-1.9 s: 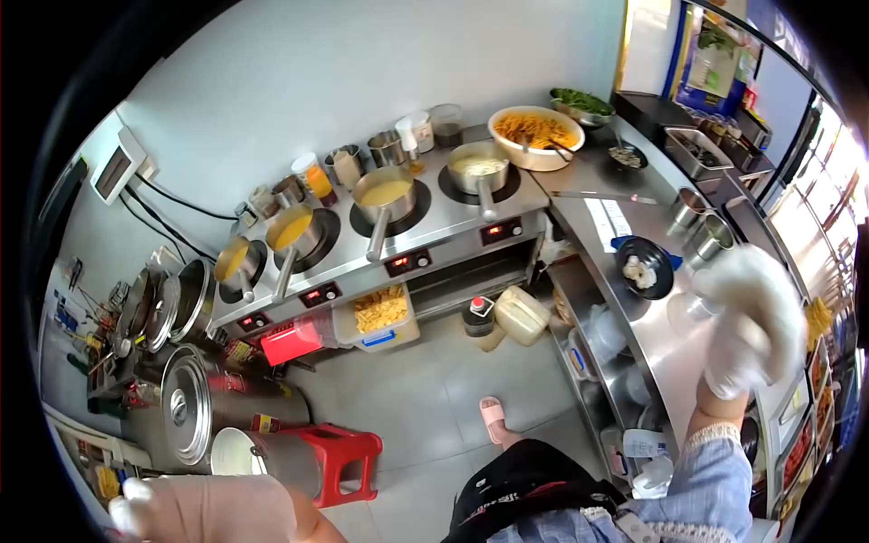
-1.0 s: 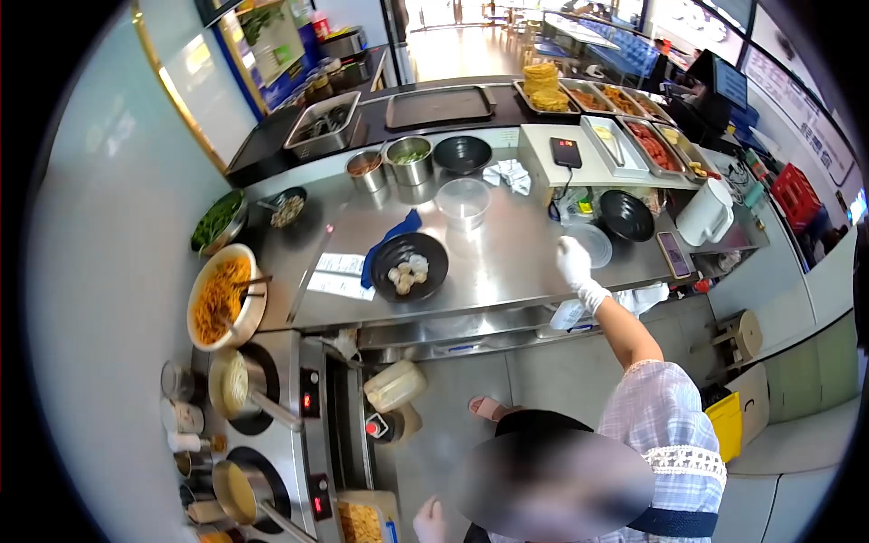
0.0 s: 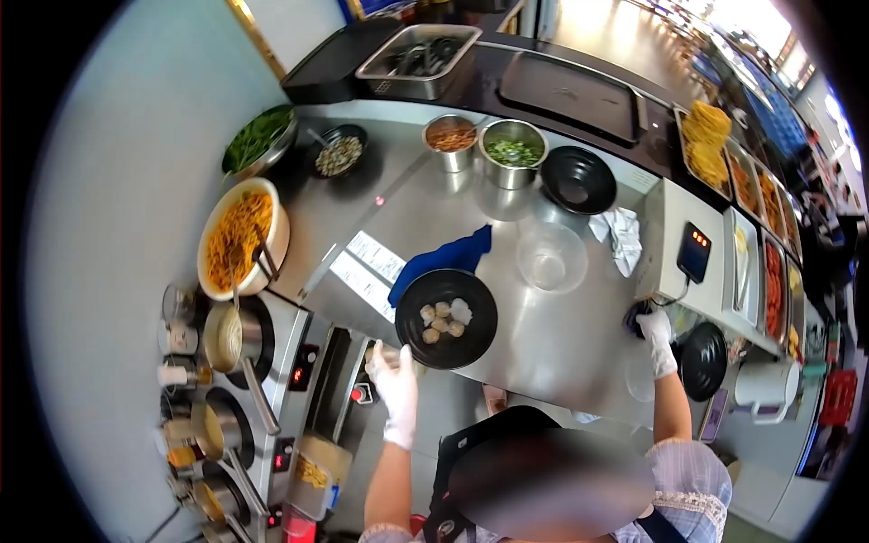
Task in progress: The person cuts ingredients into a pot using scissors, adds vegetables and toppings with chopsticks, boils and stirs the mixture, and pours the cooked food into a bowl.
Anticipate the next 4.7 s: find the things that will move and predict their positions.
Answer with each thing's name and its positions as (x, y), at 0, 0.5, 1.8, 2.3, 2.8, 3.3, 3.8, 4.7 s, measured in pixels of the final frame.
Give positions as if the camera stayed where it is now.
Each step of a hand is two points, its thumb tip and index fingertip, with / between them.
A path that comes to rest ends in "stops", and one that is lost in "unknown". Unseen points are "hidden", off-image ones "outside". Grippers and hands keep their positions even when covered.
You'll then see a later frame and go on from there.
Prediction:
blue-handled scissors: (637, 318) (616, 322) (604, 372) (266, 502) (229, 496) (214, 499) (208, 480) (222, 461)
handful of meatballs: (433, 323) (433, 323) (336, 427) (233, 504) (204, 505) (195, 505) (191, 473) (202, 454)
left hand: (405, 351)/(389, 346) (421, 336)/(392, 317) (323, 424)/(322, 405) (227, 508)/(221, 488) (202, 507)/(197, 500) (194, 507)/(193, 504) (189, 474)/(189, 470) (201, 454)/(200, 451)
right hand: (640, 318)/(648, 321) (611, 324)/(627, 328) (597, 364)/(597, 372) (273, 515)/(277, 510) (233, 506)/(241, 502) (214, 510)/(225, 501) (207, 489)/(221, 489) (225, 468)/(232, 471)

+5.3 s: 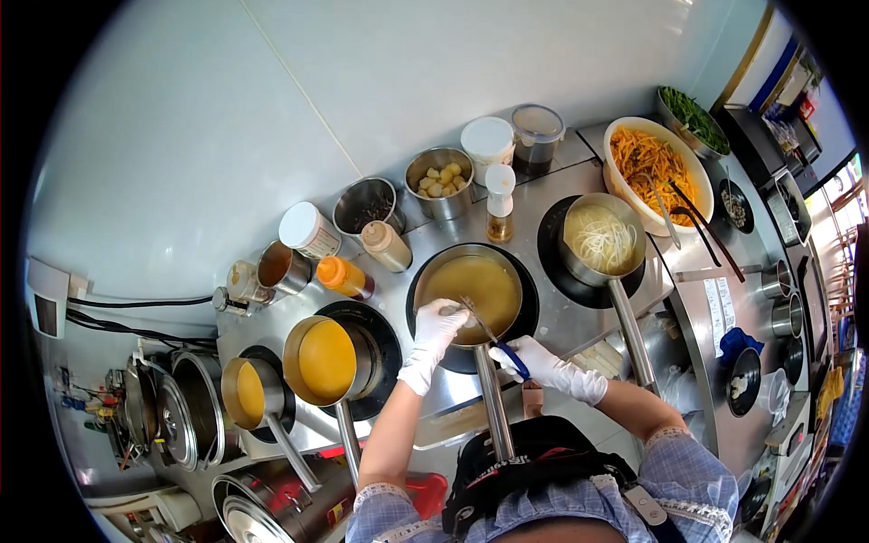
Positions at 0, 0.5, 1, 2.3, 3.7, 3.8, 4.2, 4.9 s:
blue-handled scissors: (497, 342) (508, 363) (483, 368) (493, 353) (493, 377) (486, 383) (483, 374) (492, 364)
handful of meatballs: (459, 314) (445, 315) (445, 319) (461, 321) (436, 317) (438, 318) (459, 333) (472, 328)
left hand: (466, 310)/(462, 307) (427, 305)/(444, 302) (423, 312)/(443, 307) (451, 294)/(462, 298) (417, 315)/(434, 308) (418, 315)/(436, 309) (442, 320)/(453, 319) (458, 313)/(465, 314)
right hand: (491, 351)/(498, 363) (504, 372)/(506, 389) (479, 374)/(483, 398) (492, 344)/(490, 383) (495, 371)/(493, 402) (485, 382)/(486, 412) (478, 377)/(482, 403) (484, 366)/(496, 393)

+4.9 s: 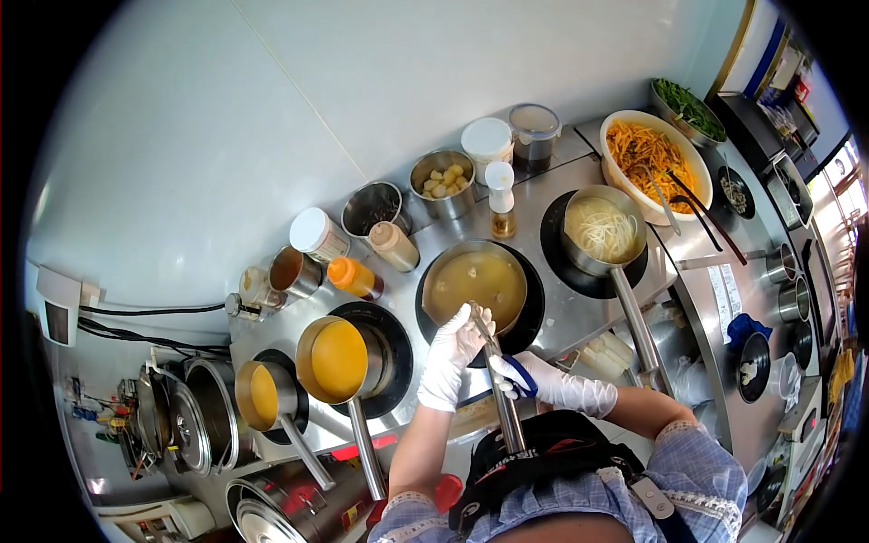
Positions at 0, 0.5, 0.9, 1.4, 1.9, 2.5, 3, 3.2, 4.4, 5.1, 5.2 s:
blue-handled scissors: (498, 353) (498, 338) (502, 349) (692, 415) (771, 442) (783, 384) (782, 364) (780, 363) (778, 366) (780, 367) (783, 373)
handful of meatballs: (478, 319) (474, 297) hidden hidden hidden hidden hidden hidden hidden hidden hidden
handful of meatballs: (745, 373) (745, 373) (745, 373) (745, 373) (745, 373) (762, 370) (758, 368) (762, 371) (752, 347) (748, 364) (758, 367)
left hand: (464, 305)/(471, 306) (462, 288)/(473, 289) (469, 294)/(459, 284) (658, 322)/(658, 303) (754, 390)/(766, 367) (771, 371)/(772, 360) (770, 363)/(769, 357) (772, 374)/(772, 365) (758, 353)/(758, 345) (748, 377)/(752, 371) (764, 369)/(764, 365)
right hand: (491, 355)/(504, 381) (485, 339)/(502, 359) (501, 331)/(495, 364) (688, 425)/(673, 443) (768, 438)/(761, 446) (781, 383)/(775, 386) (777, 364)/(772, 365) (776, 361)/(772, 363) (771, 371)/(772, 368) (774, 371)/(775, 373) (780, 370)/(776, 373)

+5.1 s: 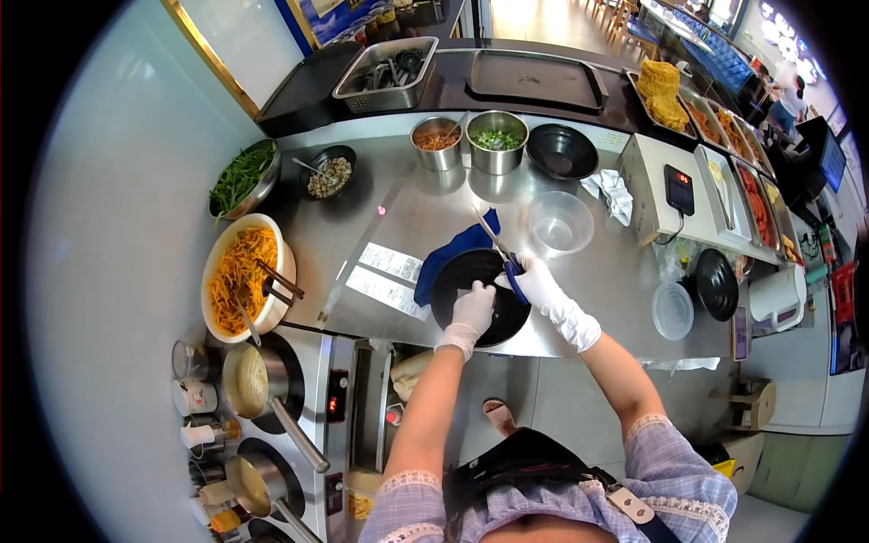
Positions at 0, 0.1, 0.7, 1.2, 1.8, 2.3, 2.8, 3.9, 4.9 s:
blue-handled scissors: (506, 261) (516, 262) (318, 377) outside outside outside outside outside outside
handful of meatballs: (479, 295) (480, 296) (324, 420) outside outside outside stops
left hand: (490, 308)/(490, 296) (486, 289)/(484, 285) (332, 417)/(313, 407) outside outside outside stops
right hand: (500, 277)/(509, 273) (501, 271)/(507, 275) (316, 406)/(320, 398) outside outside outside outside outside outside

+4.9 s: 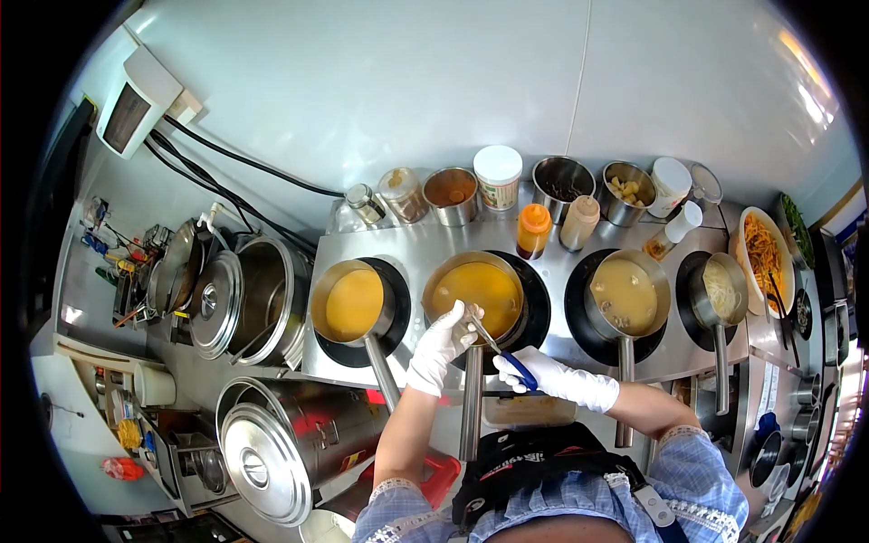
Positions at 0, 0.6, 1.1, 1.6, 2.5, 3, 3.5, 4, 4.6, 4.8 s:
blue-handled scissors: (500, 352) (510, 333) (514, 332) (514, 355) (491, 357) (490, 352) (498, 346) (498, 339) (509, 331) (512, 346)
handful of meatballs: (468, 316) (461, 300) (463, 305) (460, 298) (467, 312) (473, 315) (473, 309) (469, 301) hidden hidden
left hand: (457, 301)/(472, 308) (475, 295)/(471, 301) (473, 297)/(475, 301) (452, 299)/(461, 288) (451, 306)/(463, 299) (456, 306)/(470, 300) (458, 301)/(473, 299) (457, 296)/(471, 293) (462, 291)/(459, 282) (493, 305)/(489, 313)
right hand: (494, 357)/(506, 376) (501, 340)/(509, 356) (506, 337)/(515, 353) (509, 357)/(522, 384) (494, 351)/(489, 390) (494, 341)/(485, 384) (495, 346)/(499, 377) (489, 342)/(500, 359) (514, 322)/(500, 358) (512, 333)/(497, 370)

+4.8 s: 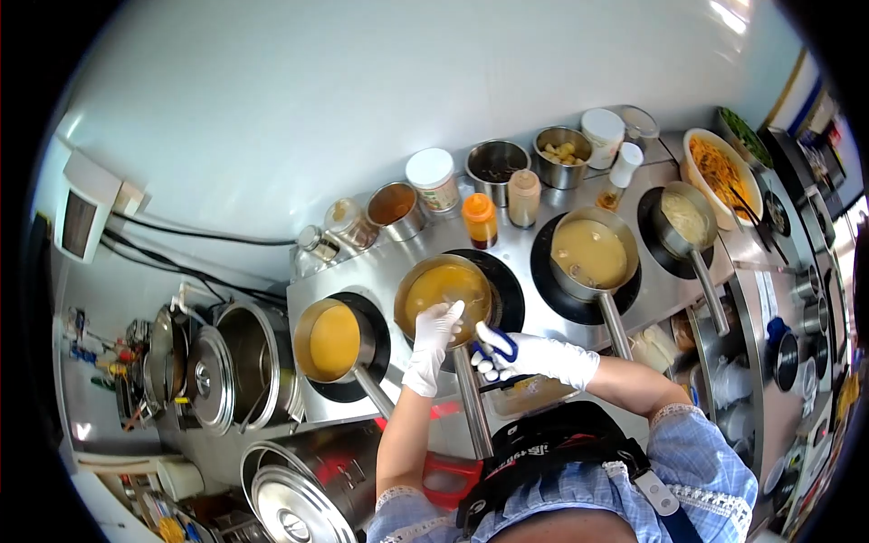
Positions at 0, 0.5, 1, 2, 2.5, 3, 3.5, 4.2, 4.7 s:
blue-handled scissors: (487, 335) (670, 343) (778, 449) hidden hidden hidden hidden hidden hidden
left hand: (460, 302)/(459, 311) (492, 299)/(478, 291) (762, 351)/(761, 341) (631, 475)/(618, 471) (552, 494)/(548, 490) (524, 503)/(522, 500) (514, 511)/(512, 509) (506, 524)/(503, 520) (507, 521)/(504, 518)
right hand: (482, 323)/(480, 362) (664, 363)/(651, 376) (779, 443)/(772, 457) (713, 388)/(710, 387) (608, 355)/(609, 357) (598, 346)/(601, 349) (559, 377)/(561, 378) (485, 385)/(488, 391) (478, 387)/(483, 391)

